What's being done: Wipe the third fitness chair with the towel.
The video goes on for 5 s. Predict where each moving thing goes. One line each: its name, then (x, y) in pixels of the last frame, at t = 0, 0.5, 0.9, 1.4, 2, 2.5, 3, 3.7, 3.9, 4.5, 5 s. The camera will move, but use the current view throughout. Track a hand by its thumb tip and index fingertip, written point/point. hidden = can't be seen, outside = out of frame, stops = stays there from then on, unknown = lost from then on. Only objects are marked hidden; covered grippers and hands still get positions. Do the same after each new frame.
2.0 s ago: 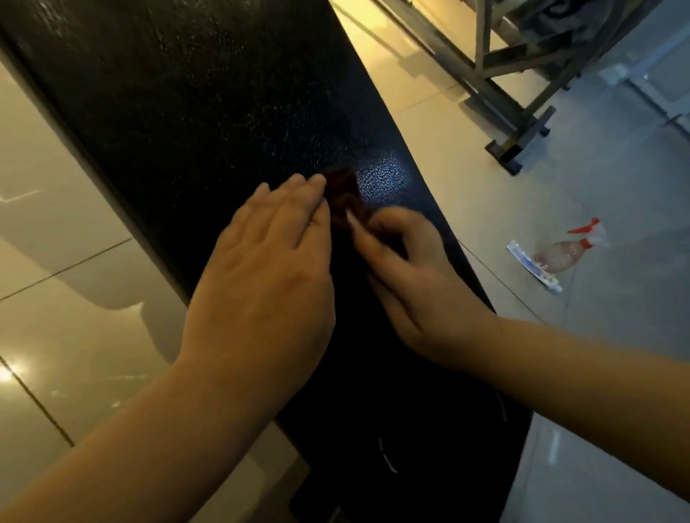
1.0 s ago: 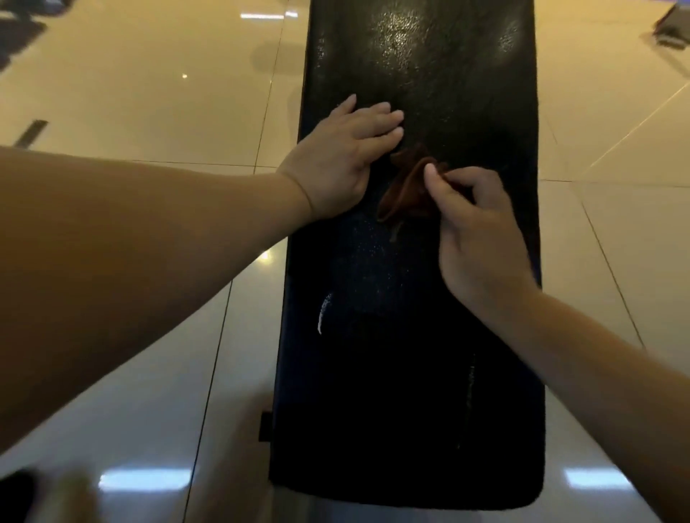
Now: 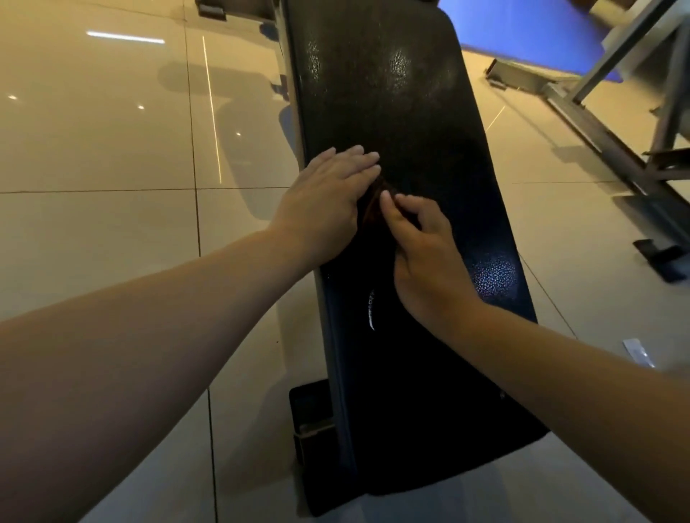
dark red-brown towel: (377, 205) (361, 242) (374, 270) (377, 295) (386, 325) (404, 315) (451, 309) (508, 274) (518, 318) (517, 315) (487, 372)
left hand: (362, 188)/(378, 154) (353, 215)/(369, 174) (357, 219)/(368, 179) (367, 290)/(378, 243) (366, 286)/(380, 251) (392, 293)/(394, 253) (469, 333)/(472, 269) (488, 291)/(504, 249) (493, 341)/(513, 313) (506, 326)/(513, 301) (446, 365)/(482, 361)
right hand: (387, 231)/(382, 192) (386, 276)/(373, 227) (389, 310)/(380, 248) (396, 363)/(377, 302) (429, 349)/(400, 306) (429, 347)/(410, 293) (461, 330)/(446, 284) (535, 302)/(514, 276) (534, 305)/(519, 292) (537, 305)/(514, 272) (531, 307)/(511, 271)

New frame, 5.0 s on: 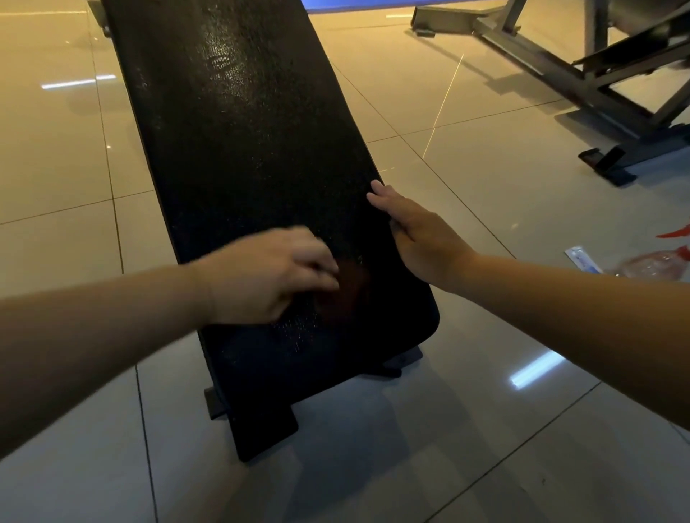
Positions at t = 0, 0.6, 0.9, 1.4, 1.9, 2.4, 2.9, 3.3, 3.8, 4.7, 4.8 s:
dark red-brown towel: (340, 289) (315, 306) (283, 277) (308, 255) (383, 235) (285, 301) (232, 309) (203, 349) (278, 244) (274, 272) (249, 339)
left hand: (295, 290)/(336, 280) (269, 307)/(310, 300) (285, 279)/(299, 242) (266, 247)/(284, 220) (270, 248)/(289, 216) (246, 237)/(272, 208) (215, 226)/(237, 198) (211, 237)/(238, 213) (231, 238)/(255, 222) (241, 242)/(265, 222) (245, 247)/(272, 222)
right hand: (388, 224)/(368, 195) (375, 234)/(361, 199) (291, 305)/(296, 235) (331, 293)/(308, 243) (393, 265)/(412, 218) (326, 306)/(299, 262) (271, 311)/(224, 277) (259, 372)/(192, 343) (303, 284)/(287, 231) (292, 310)/(274, 260) (293, 367)/(246, 331)

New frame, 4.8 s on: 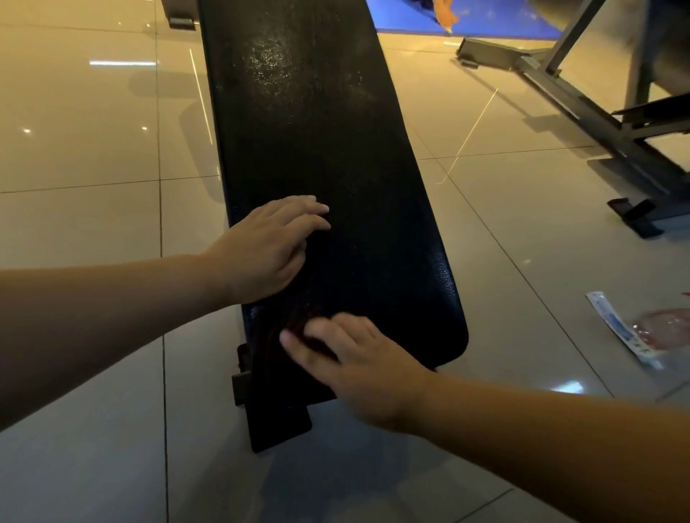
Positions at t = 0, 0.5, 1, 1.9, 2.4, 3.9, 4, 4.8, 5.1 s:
dark red-brown towel: (293, 332) (418, 217) (293, 325) (353, 399) (418, 245) (270, 241) (330, 183) (195, 97) (226, 133)
left hand: (301, 245)/(328, 225) (321, 251)/(339, 234) (301, 242)/(331, 226) (305, 302)/(340, 277) (334, 312)/(363, 289) (219, 216)/(241, 192) (243, 206)/(259, 179) (279, 190)/(265, 164) (233, 180)/(255, 172)
right hand: (331, 365)/(292, 324) (434, 226)/(437, 204) (345, 346)/(302, 310) (386, 406)/(359, 394) (426, 265)/(431, 220) (299, 259)/(275, 209) (351, 187)/(350, 149) (225, 111)/(198, 69) (240, 243)/(220, 230)

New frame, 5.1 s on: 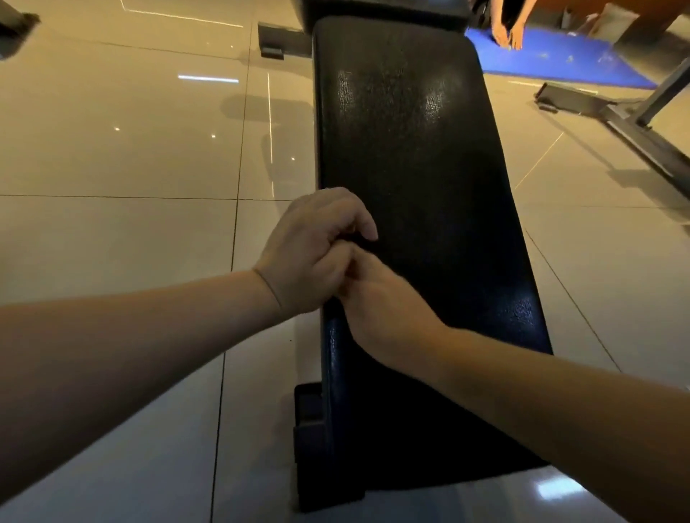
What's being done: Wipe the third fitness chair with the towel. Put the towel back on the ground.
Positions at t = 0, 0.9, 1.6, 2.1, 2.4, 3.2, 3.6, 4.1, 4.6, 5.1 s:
dark red-brown towel: (332, 180) (419, 311) (463, 260) (307, 184) (409, 165) (236, 245) (90, 238) hidden hidden hidden
left hand: (345, 238)/(366, 231) (383, 322)/(400, 290) (370, 324)/(386, 288) (323, 303)/(330, 262) (346, 277)/(358, 239) (238, 217)/(264, 227) outside/(17, 176) unknown
right hand: (331, 295)/(311, 277) (459, 349)/(442, 291) (485, 275)/(481, 232) (335, 196)/(320, 143) (431, 176)/(431, 134) (252, 197)/(248, 184) (254, 156)/(244, 161) unknown

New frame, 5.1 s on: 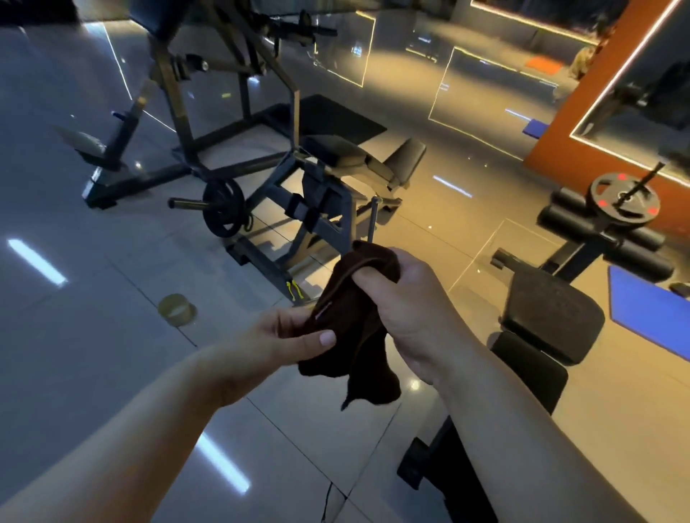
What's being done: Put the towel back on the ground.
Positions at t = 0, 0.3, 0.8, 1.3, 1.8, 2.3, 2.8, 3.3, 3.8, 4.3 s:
dark red-brown towel: (354, 324) (146, 357) outside outside outside outside outside (54, 210) (138, 288) (177, 306)
left hand: (331, 335)/(344, 328) (146, 267)/(181, 283) outside outside outside outside outside (57, 192)/(57, 201) (133, 282)/(133, 284) (164, 304)/(168, 306)
right hand: (349, 264)/(348, 258) (221, 256)/(215, 288) outside/(19, 300) (58, 169)/(80, 152) (17, 129)/(15, 135) outside outside (56, 214)/(69, 214) (145, 289)/(150, 288) (174, 306)/(182, 307)

